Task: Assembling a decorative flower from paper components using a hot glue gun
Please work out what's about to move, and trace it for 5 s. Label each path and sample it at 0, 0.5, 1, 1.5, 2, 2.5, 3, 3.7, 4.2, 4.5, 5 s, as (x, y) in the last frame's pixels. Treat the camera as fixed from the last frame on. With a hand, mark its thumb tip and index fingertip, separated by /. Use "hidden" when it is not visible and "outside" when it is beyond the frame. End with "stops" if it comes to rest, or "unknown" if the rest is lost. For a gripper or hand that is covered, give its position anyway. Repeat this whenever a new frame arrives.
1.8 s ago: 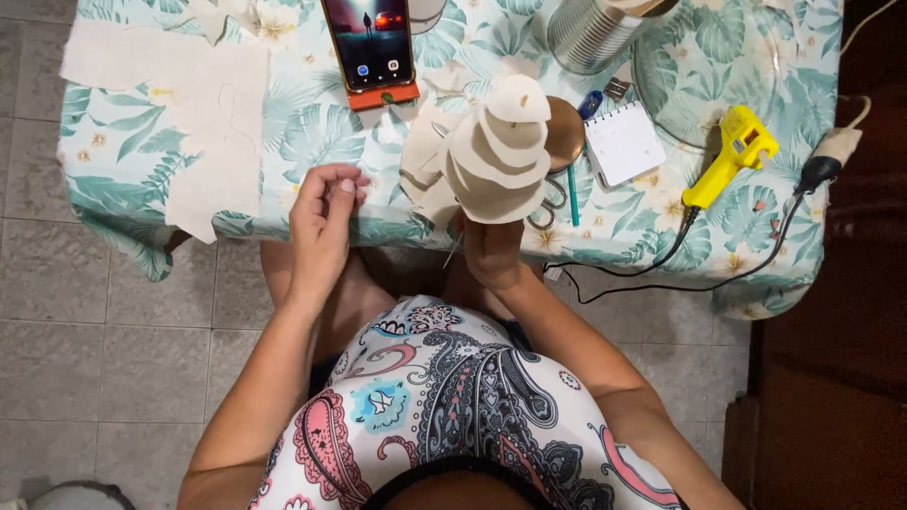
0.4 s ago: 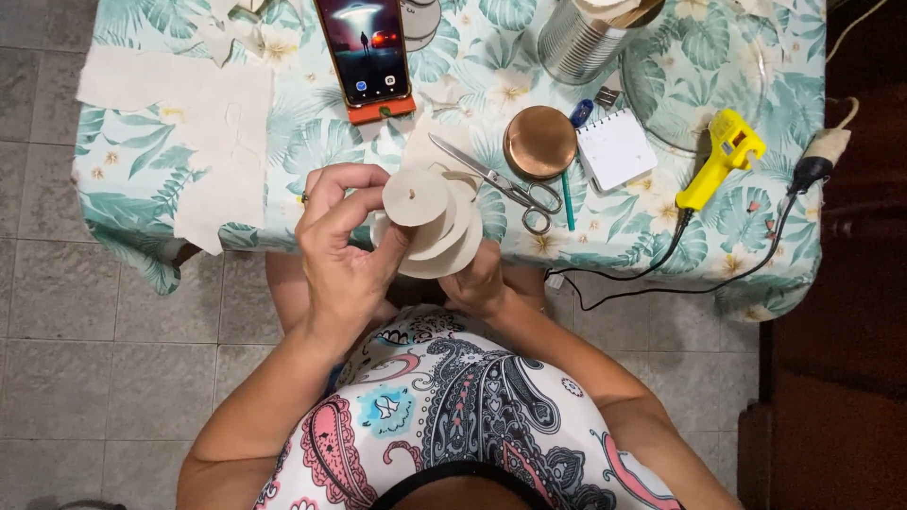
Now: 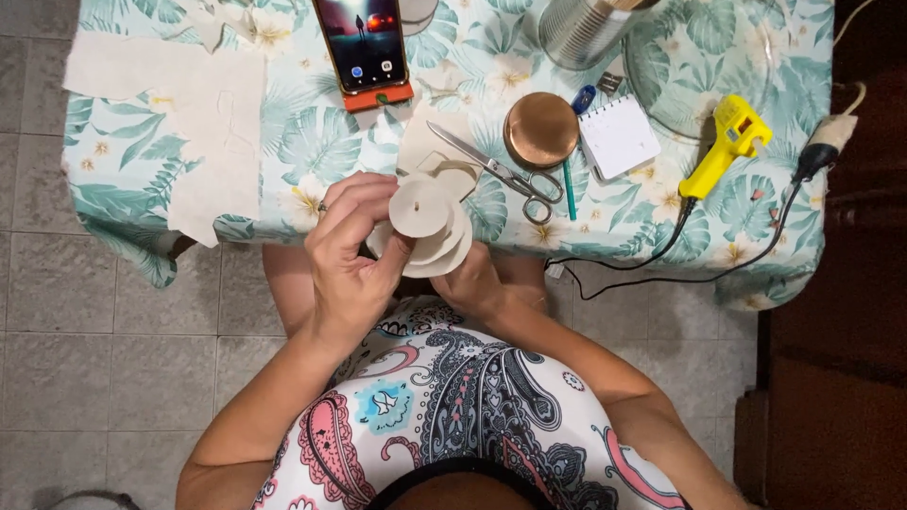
cream layered paper flower on a stem: (424, 227) (440, 264) (388, 266) (397, 273) (364, 273) (389, 243) (392, 251) stops
yellow hot glue gun: (730, 140) (730, 140) (730, 140) (723, 133) (740, 165) (474, 282) (423, 284) (423, 286) (429, 285) (434, 284) (441, 281)
left hand: (422, 216)/(419, 205) (439, 250)/(436, 245) (384, 277)/(377, 266) (403, 290)/(396, 278) (363, 287)/(351, 274) (394, 249)/(387, 249) (400, 259)/(393, 258) (403, 259)/(401, 255) stops
right hand: (429, 257)/(428, 258) (444, 291)/(452, 284) (705, 196)/(749, 195) (681, 165)/(715, 171) (721, 171)/(716, 168) (506, 315)/(500, 291) (457, 315)/(463, 302) (454, 314)/(461, 303) (454, 315)/(460, 301) (460, 314)/(464, 299) (463, 311)/(464, 294)

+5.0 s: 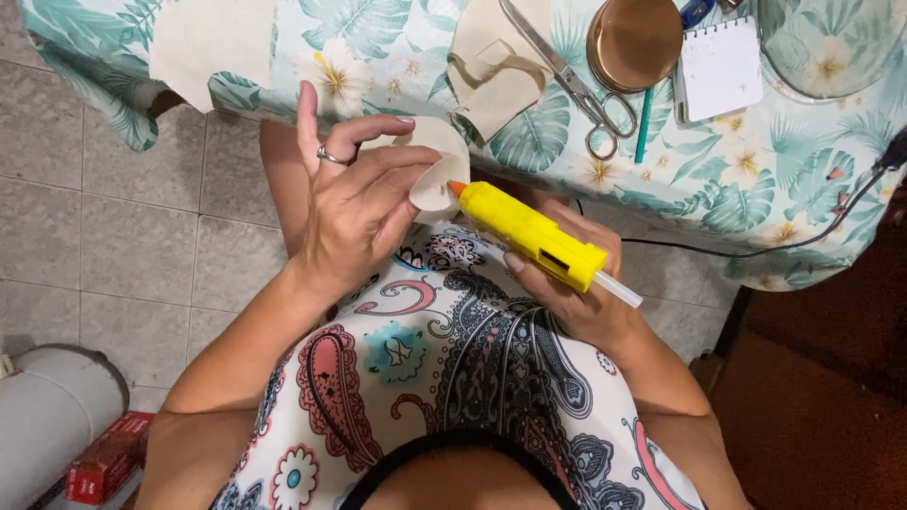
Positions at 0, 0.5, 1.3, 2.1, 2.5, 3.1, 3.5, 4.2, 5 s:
cream layered paper flower on a stem: (437, 170) (438, 173) (446, 175) (458, 190) (457, 170) (487, 213) (480, 227) (485, 218) (489, 225)
yellow hot glue gun: (531, 234) (533, 234) (553, 259) (821, 92) (851, 88) (841, 104) stops
left hand: (433, 183)/(444, 170) (447, 183)/(448, 170) (443, 187)/(443, 180) (435, 197)/(438, 169) (441, 191)/(444, 158) (474, 216)/(470, 192) (479, 226)/(475, 201) (478, 223)/(479, 196) (478, 206)/(477, 186)
right hand: (505, 259)/(511, 239) (505, 260)/(509, 235) (523, 281)/(526, 258) (784, 97)/(804, 101) (787, 125)/(858, 124) (544, 193)/(543, 168) (498, 216)/(502, 201) (501, 207)/(499, 192) (500, 198)/(496, 191)

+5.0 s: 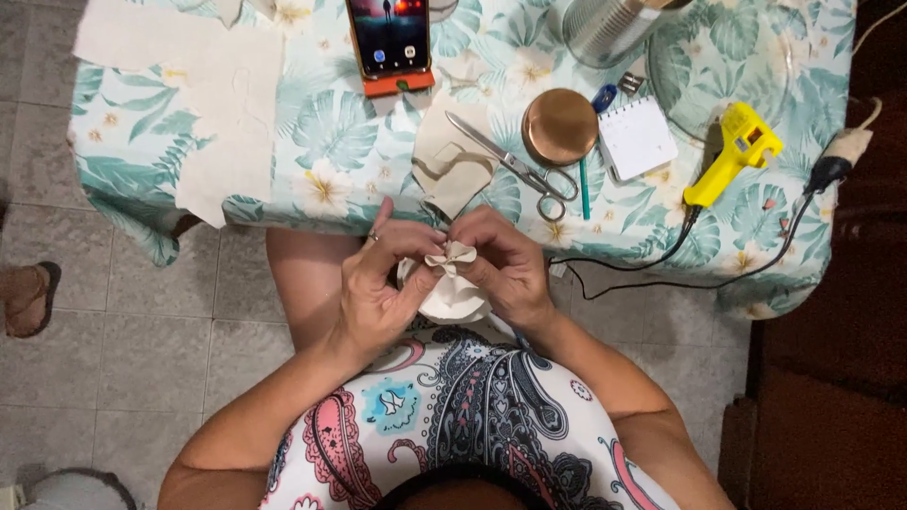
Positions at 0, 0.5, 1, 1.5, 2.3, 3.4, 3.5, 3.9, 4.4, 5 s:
cream layered paper flower on a stem: (451, 279) (454, 277) (445, 272) (452, 276) (449, 274) (451, 265) stops
left hand: (439, 265)/(438, 251) (448, 266)/(444, 250) (439, 259)/(432, 248) (434, 258)/(439, 246) (435, 260)/(436, 252) (439, 262)/(443, 245) (442, 258)/(446, 239) (447, 246)/(447, 231) (441, 241)/(446, 231) (441, 254)/(440, 235)
right hand: (455, 257)/(455, 253) (461, 262)/(464, 253) (450, 254)/(447, 247) (458, 252)/(458, 252) (454, 248)/(444, 249) (458, 248)/(454, 243) (460, 244)/(458, 239) (457, 239)/(460, 234) (457, 235)/(461, 233) (460, 249)/(462, 240)

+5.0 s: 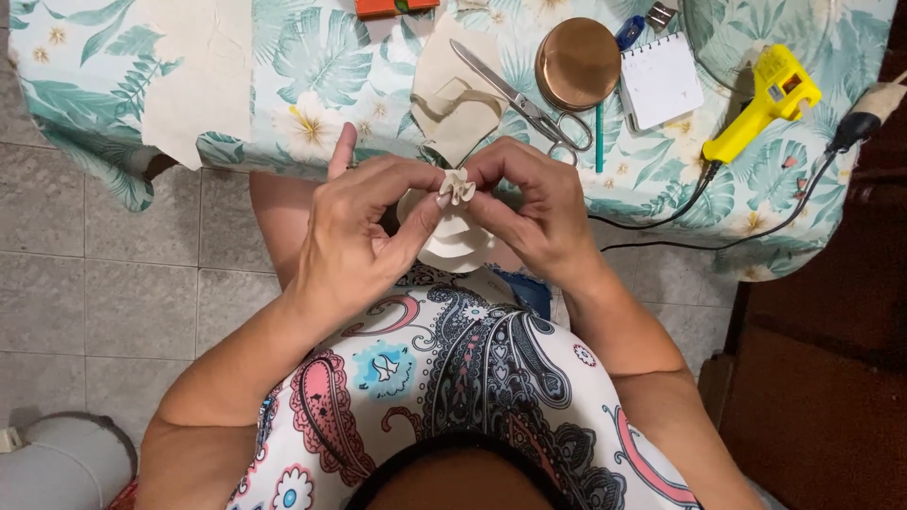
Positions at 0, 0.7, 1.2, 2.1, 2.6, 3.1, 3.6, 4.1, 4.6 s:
cream layered paper flower on a stem: (453, 217) (452, 220) (464, 191) (466, 212) (469, 203) (462, 195) (466, 193) (471, 214) (472, 226)
left hand: (442, 208)/(441, 187) (434, 203)/(440, 193) (449, 191)/(447, 168) (454, 196)/(446, 189) (456, 197)/(447, 182) (458, 199)/(446, 175) (470, 187)/(463, 177) (475, 199)/(478, 195) (471, 210)/(474, 201)
right hand: (462, 203)/(465, 193) (465, 202)/(465, 193) (474, 173)/(476, 162) (468, 196)/(470, 180) (470, 189)/(470, 174) (470, 182)/(471, 167) (466, 173)/(468, 166) (472, 185)/(477, 180) (474, 195)/(476, 188)

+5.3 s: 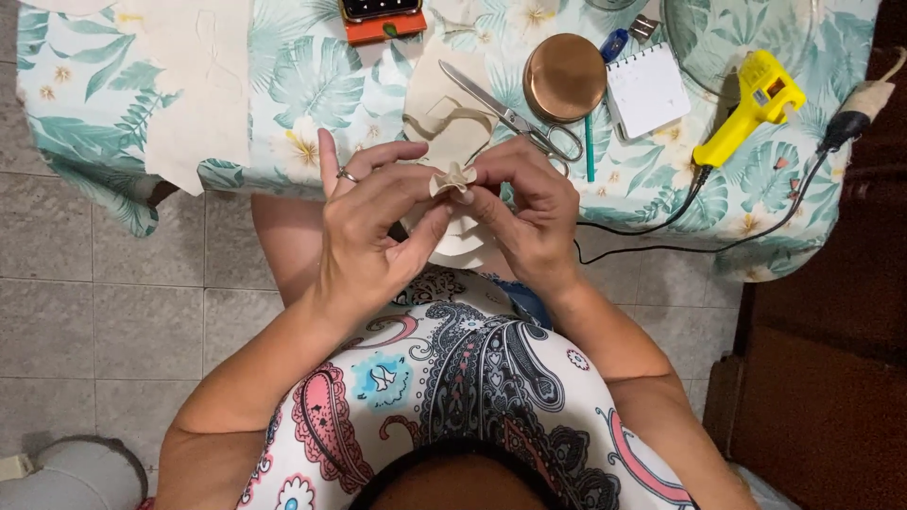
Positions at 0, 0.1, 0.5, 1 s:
cream layered paper flower on a stem: (453, 214) (456, 210) (455, 218) (449, 232)
left hand: (454, 207)/(456, 201) (448, 203)/(450, 191) (448, 204)/(440, 195) (443, 219)/(430, 210)
right hand: (460, 186)/(461, 180) (459, 182)/(463, 178) (462, 192)/(460, 191) (456, 212)/(449, 213)

